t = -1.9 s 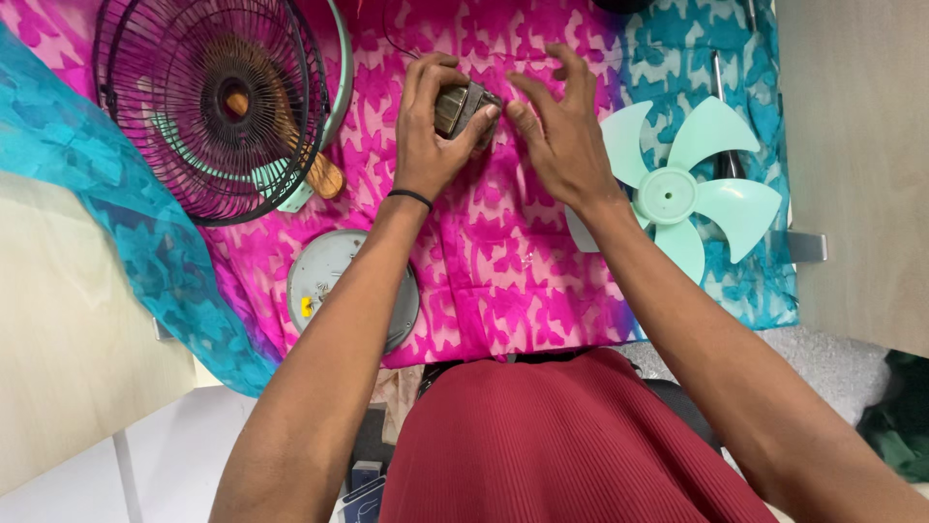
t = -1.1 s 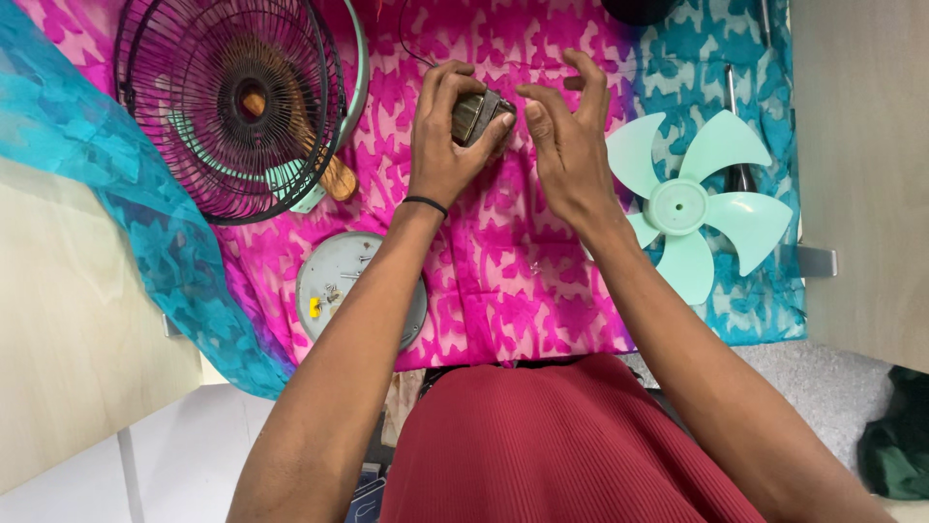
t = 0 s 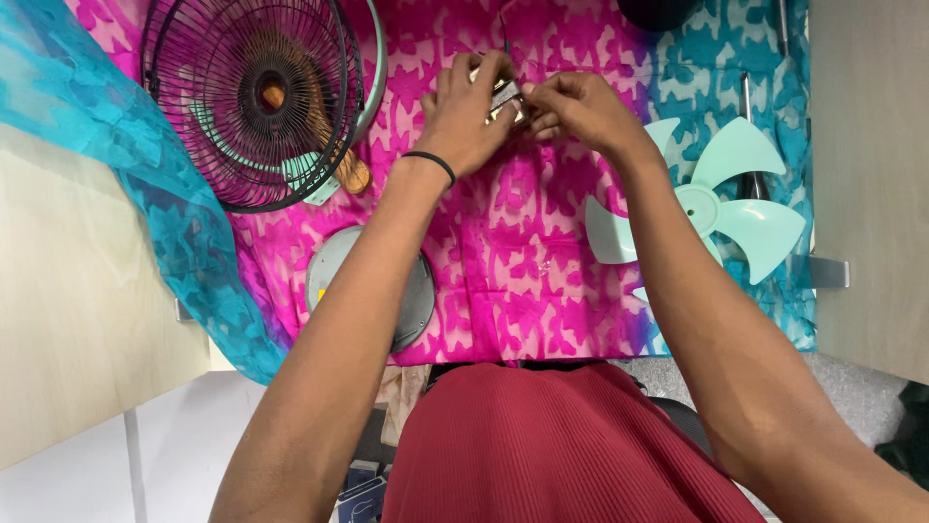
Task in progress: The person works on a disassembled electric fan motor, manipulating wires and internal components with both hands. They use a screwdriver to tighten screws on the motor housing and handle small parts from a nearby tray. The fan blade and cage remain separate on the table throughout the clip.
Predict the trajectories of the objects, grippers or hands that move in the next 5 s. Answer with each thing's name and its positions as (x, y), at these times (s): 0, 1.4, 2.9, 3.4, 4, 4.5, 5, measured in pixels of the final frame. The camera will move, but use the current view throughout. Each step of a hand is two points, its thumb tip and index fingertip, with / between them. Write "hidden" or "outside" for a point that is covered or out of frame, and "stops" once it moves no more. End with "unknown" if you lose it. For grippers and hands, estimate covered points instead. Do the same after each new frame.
metal fan motor with wires: (498, 97) (499, 111) (502, 109) (504, 106) (488, 125) stops
long thin screw: hidden hidden hidden hidden (362, 284) (427, 275) (491, 266)
left hand: (516, 113)/(507, 62) (497, 145)/(503, 75) (500, 141)/(502, 75) (497, 140)/(501, 73) (453, 236)/(439, 216) (347, 325)/(337, 311) (379, 247)/(368, 235)
right hand: (528, 87)/(528, 100) (544, 83)/(531, 75) (529, 103)/(537, 79) (539, 97)/(547, 73) (519, 241)/(508, 223) (370, 297)/(367, 280) (390, 278)/(391, 252)

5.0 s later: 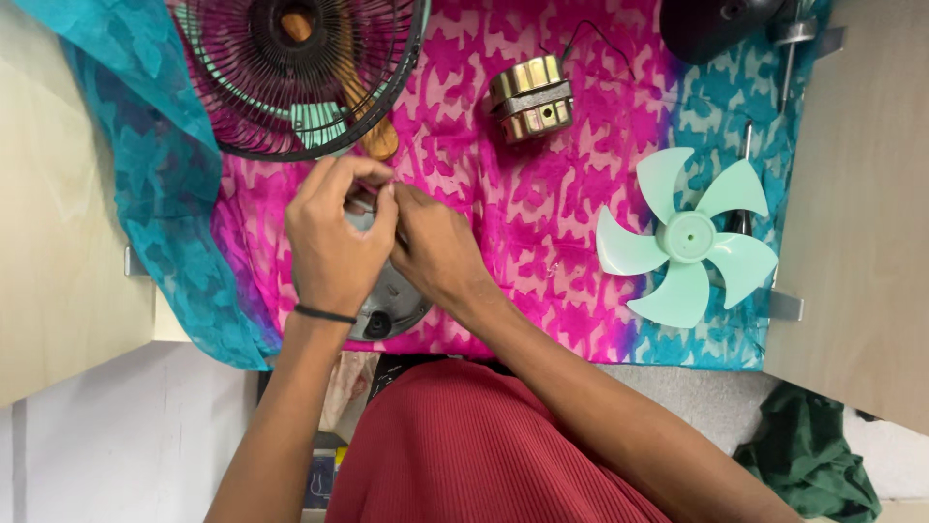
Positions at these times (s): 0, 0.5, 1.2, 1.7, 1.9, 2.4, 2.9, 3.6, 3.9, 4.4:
metal fan motor with wires: (530, 99) (544, 105) (560, 117) (559, 113) (567, 123) (573, 124) (573, 125) (573, 125) (582, 127) (582, 115)
long thin screw: (501, 238) (563, 243) (614, 77) (579, 80) (581, 93) (576, 95) (581, 102) hidden hidden hidden
left hand: (388, 191)/(381, 175) (527, 151)/(523, 68) (556, 162)/(559, 61) (553, 155)/(565, 71) (561, 158)/(583, 79) (574, 156)/(588, 63) (580, 151)/(581, 80) (574, 135)/(585, 92) (572, 142)/(602, 100) (583, 144)/(595, 84)
right hand: (386, 230)/(392, 203) (574, 249)/(574, 242) (637, 94)/(629, 79) (589, 68)/(585, 46) (591, 76)/(595, 58) (593, 91)/(592, 81) (603, 112)/(587, 99) (484, 248)/(484, 231) (398, 277)/(392, 261) (369, 229)/(381, 212)

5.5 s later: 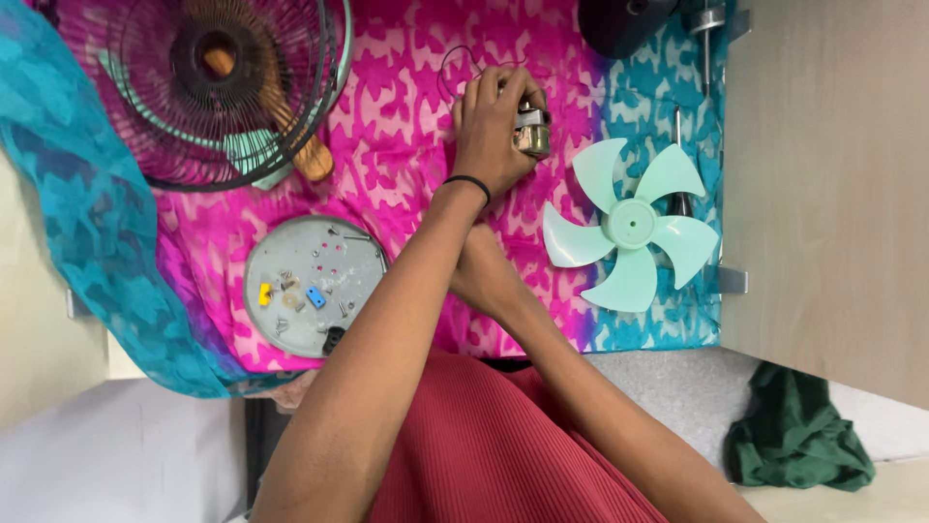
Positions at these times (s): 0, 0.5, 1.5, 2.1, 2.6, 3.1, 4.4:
left hand: (536, 142)/(533, 99) (527, 138)/(528, 96) (532, 142)/(519, 95) (550, 139)/(518, 94) (547, 136)/(520, 92) (545, 135)/(515, 91) (541, 137)/(533, 98)
right hand: (425, 257)/(434, 249) (372, 262)/(369, 243) (525, 211)/(534, 205) (543, 136)/(544, 123) (545, 133)/(552, 126) (551, 130)/(548, 121) (553, 137)/(557, 129)

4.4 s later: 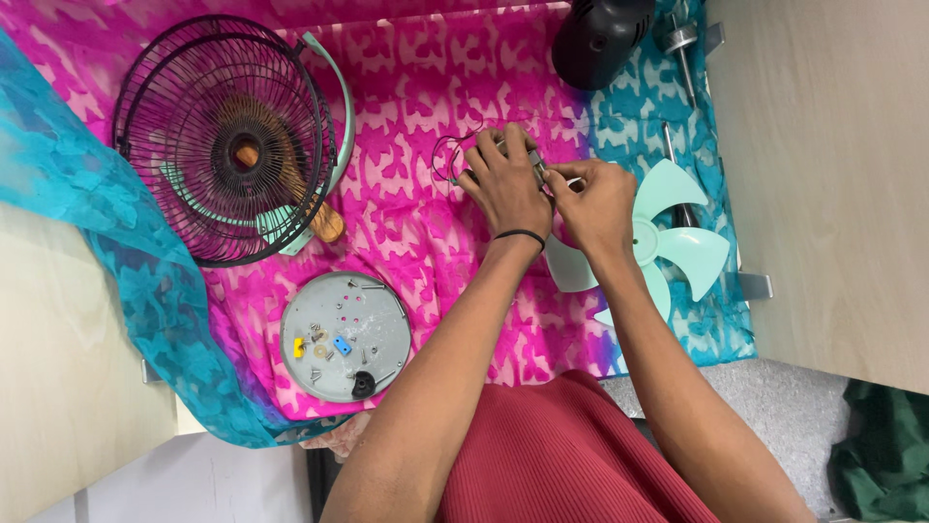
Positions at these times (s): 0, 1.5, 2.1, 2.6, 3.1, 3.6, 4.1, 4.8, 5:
metal fan motor with wires: (534, 169) (531, 166) (514, 154) (514, 149) (503, 171) stops
left hand: (540, 173)/(524, 142) (536, 178)/(522, 140) (530, 168)/(501, 132) (534, 163)/(506, 123) (518, 177)/(499, 129) (519, 174)/(506, 133) stops
right hand: (549, 172)/(553, 165) (549, 170)/(549, 162) (532, 161)/(531, 153) (534, 162)/(535, 151) (526, 137)/(526, 125) (536, 130)/(521, 117) (514, 140)/(513, 134) (520, 137)/(519, 135) (523, 135)/(521, 133)

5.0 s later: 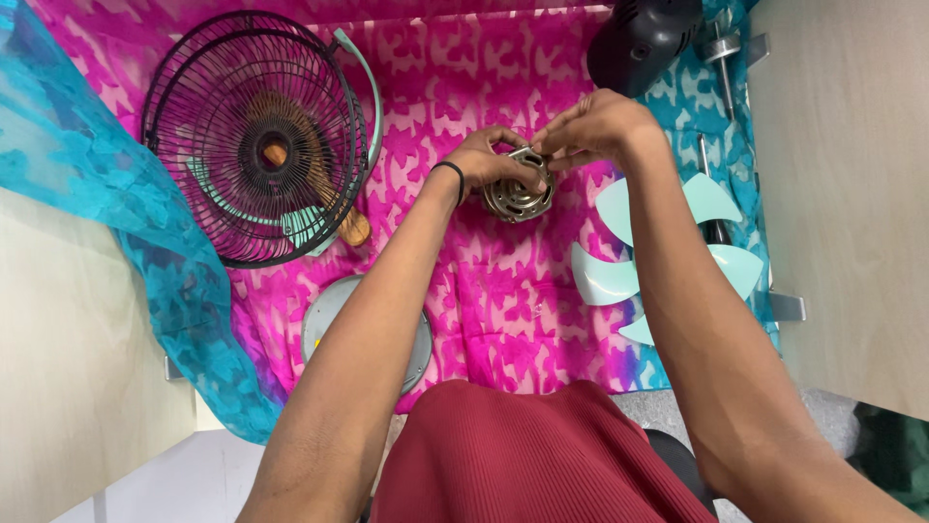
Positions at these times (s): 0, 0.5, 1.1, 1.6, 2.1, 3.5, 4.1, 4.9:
left hand: (537, 188)/(526, 149) (536, 185)/(523, 150) (536, 185)/(523, 151) (535, 183)/(527, 152) (535, 183)/(528, 154) (531, 195)/(517, 166) (530, 194)/(519, 167) (531, 189)/(524, 162)
right hand: (543, 146)/(542, 144) (545, 149)/(537, 141) (554, 155)/(533, 137) (552, 154)/(542, 143) (541, 145)/(535, 136) (536, 155)/(532, 155) (533, 155)/(530, 145) (533, 167)/(536, 154)

